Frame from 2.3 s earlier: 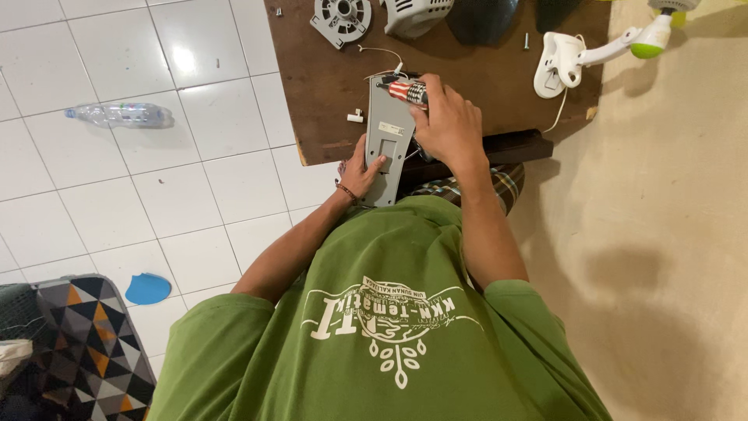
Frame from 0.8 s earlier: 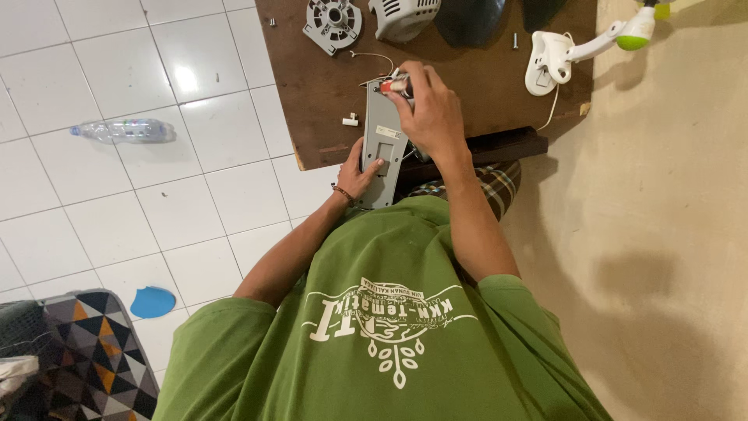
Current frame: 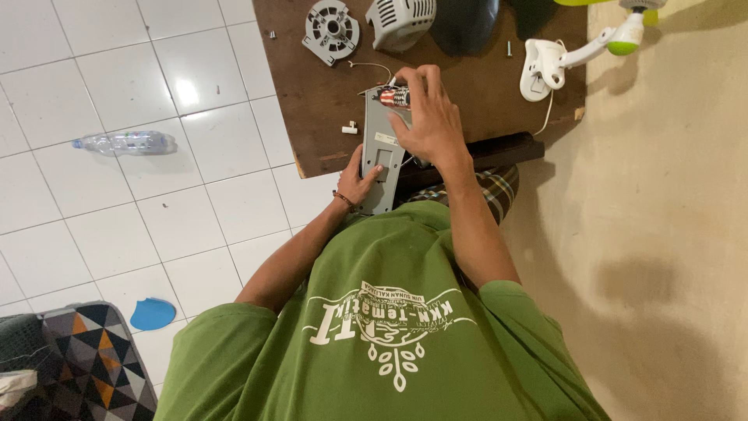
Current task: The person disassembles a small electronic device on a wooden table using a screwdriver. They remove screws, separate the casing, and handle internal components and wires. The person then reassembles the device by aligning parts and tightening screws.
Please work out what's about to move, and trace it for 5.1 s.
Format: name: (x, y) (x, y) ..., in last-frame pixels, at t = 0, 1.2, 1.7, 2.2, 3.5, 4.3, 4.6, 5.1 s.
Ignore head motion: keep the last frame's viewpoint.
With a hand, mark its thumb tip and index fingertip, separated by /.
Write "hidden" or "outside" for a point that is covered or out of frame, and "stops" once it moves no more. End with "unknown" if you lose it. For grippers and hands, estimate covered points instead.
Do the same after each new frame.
gray plastic fan base: (382, 149) (374, 153) (373, 159) (378, 161) (402, 154) (416, 138) stops
stars-and-stripes screwdriver: (395, 96) (386, 107) (386, 119) (390, 122) (447, 144) (461, 121) stops
left hand: (381, 165)/(364, 141) (361, 124)/(359, 127) (365, 129)/(361, 125) (372, 129)/(365, 122) (405, 135)/(392, 118) (411, 125)/(396, 105) stops
right hand: (395, 110)/(402, 80) (377, 125)/(389, 99) (382, 135)/(402, 111) (385, 143)/(402, 117) (449, 156)/(468, 139) (463, 143)/(479, 118) (462, 133)/(474, 122) (457, 133)/(467, 122)

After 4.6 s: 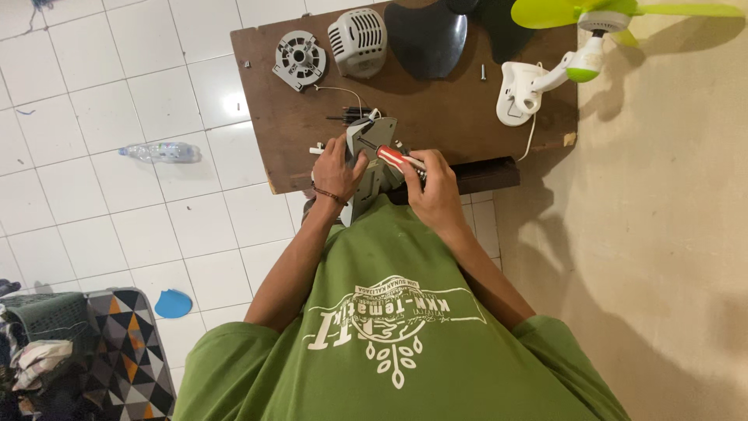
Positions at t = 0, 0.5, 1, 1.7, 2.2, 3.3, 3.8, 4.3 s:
right hand: (401, 166)/(412, 155) (390, 168)/(403, 156) (394, 167)/(398, 169) (401, 168)/(400, 155) (385, 180)/(399, 163) (394, 167)/(400, 154) (386, 174)/(397, 158) (390, 188)/(401, 154)

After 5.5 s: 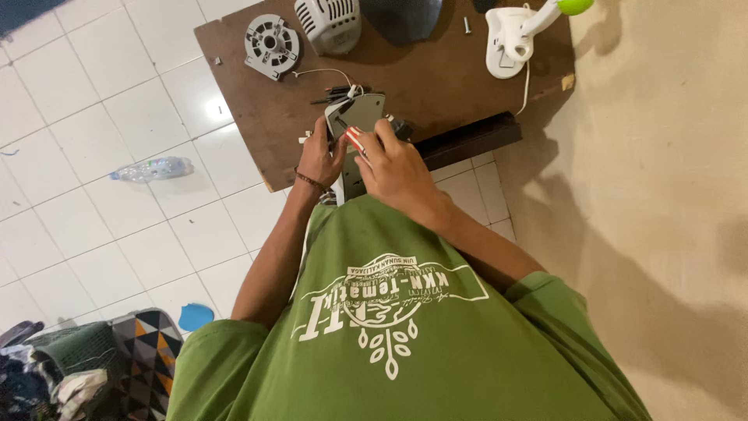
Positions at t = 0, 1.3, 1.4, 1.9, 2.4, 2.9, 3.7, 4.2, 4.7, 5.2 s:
gray plastic fan base: (354, 147) (356, 152) (355, 151) (350, 148) (318, 112) (322, 142) (317, 135) (345, 104) (289, 125) (289, 125)
stars-and-stripes screwdriver: (359, 139) (363, 138) (363, 138) (417, 101) (432, 104) (412, 84) (416, 101) stops
left hand: (345, 138)/(331, 120) (349, 138)/(335, 122) (348, 138)/(334, 120) (326, 117)/(322, 102) (281, 73)/(288, 76) (301, 102)/(306, 99) (319, 150)/(292, 132) (319, 202)/(282, 190) (330, 279)/(319, 277) (297, 293)/(289, 288)
right hand: (357, 163)/(358, 136) (364, 147)/(374, 135) (364, 149)/(373, 137) (440, 103)/(425, 98) (433, 112)/(428, 106) (419, 99)/(417, 79) (334, 83)/(332, 76) (390, 66)/(393, 54) (425, 98)/(430, 84) (490, 149)/(488, 140)

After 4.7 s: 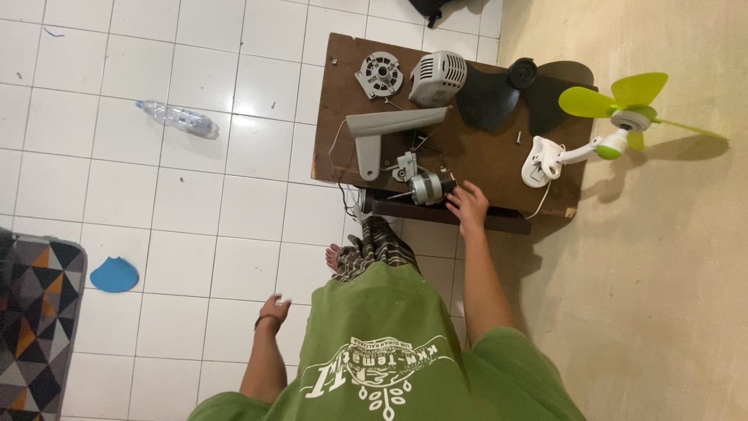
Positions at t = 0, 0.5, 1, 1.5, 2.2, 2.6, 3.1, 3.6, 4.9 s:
stars-and-stripes screwdriver: (450, 189) (450, 189) (450, 189) (450, 189) (450, 189) (450, 189) (445, 187) (449, 188) (425, 168)
left hand: (294, 296)/(281, 290) (258, 294)/(250, 286) (300, 226)/(284, 202) (328, 194)/(318, 202) (284, 161)/(281, 166) (316, 104)/(318, 87) (322, 100)/(327, 96) (323, 98)/(330, 78) (386, 183)/(380, 175)
right hand: (459, 190)/(464, 183) (486, 253)/(487, 246) (449, 196)/(455, 177) (447, 216)/(455, 186) (472, 187)/(488, 176) (450, 200)/(470, 182) (456, 201)/(449, 171) (457, 198)/(455, 184) (400, 182)/(405, 178)

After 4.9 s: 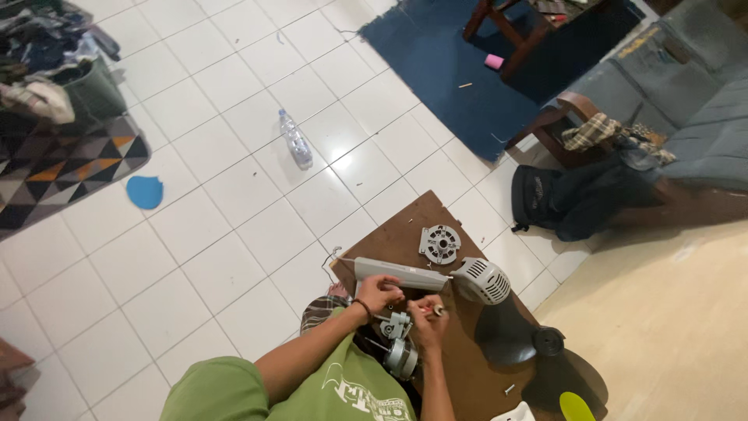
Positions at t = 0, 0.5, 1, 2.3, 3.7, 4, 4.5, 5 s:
gray plastic fan base: (397, 275) (397, 275) (376, 265) (365, 277) (399, 282) stops
stars-and-stripes screwdriver: (437, 311) (418, 310) (434, 318) (421, 316) (377, 258) (371, 256) (376, 263) (387, 296)
left hand: (400, 291)/(400, 281) (399, 298)/(395, 299) (336, 244)/(327, 249) (325, 260)/(326, 248) (370, 249)/(380, 241) stops
right hand: (411, 304)/(418, 305) (401, 308)/(403, 304) (416, 312)/(418, 312) (402, 313)/(405, 312) (365, 262)/(372, 261) (365, 266)/(371, 263) (362, 269)/(372, 270) (372, 307)/(385, 289)

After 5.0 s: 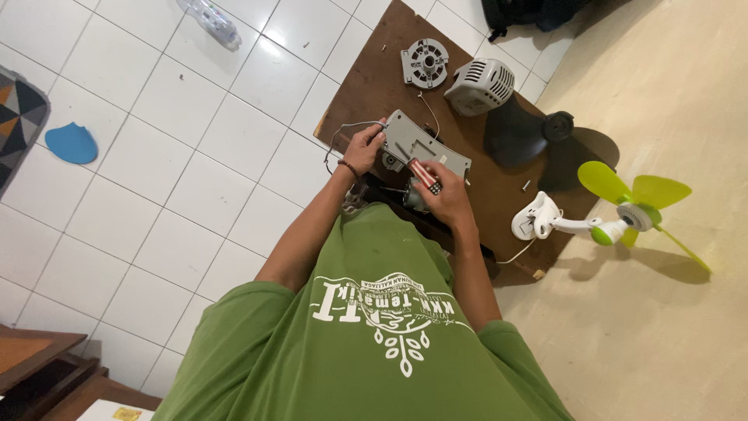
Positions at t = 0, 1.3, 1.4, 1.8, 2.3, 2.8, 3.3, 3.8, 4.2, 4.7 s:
stars-and-stripes screwdriver: (421, 172) (419, 172) (420, 171) (426, 171) (428, 172) (428, 173) (425, 169) (425, 154) (431, 149) (431, 145)
right hand: (415, 185)/(422, 162) (414, 182)/(418, 163) (415, 181)/(418, 163) (421, 180)/(426, 162) (422, 181)/(428, 162) (423, 182)/(429, 164) (424, 181)/(424, 160) (431, 164)/(425, 148) (429, 159)/(441, 138) (434, 148)/(447, 134)

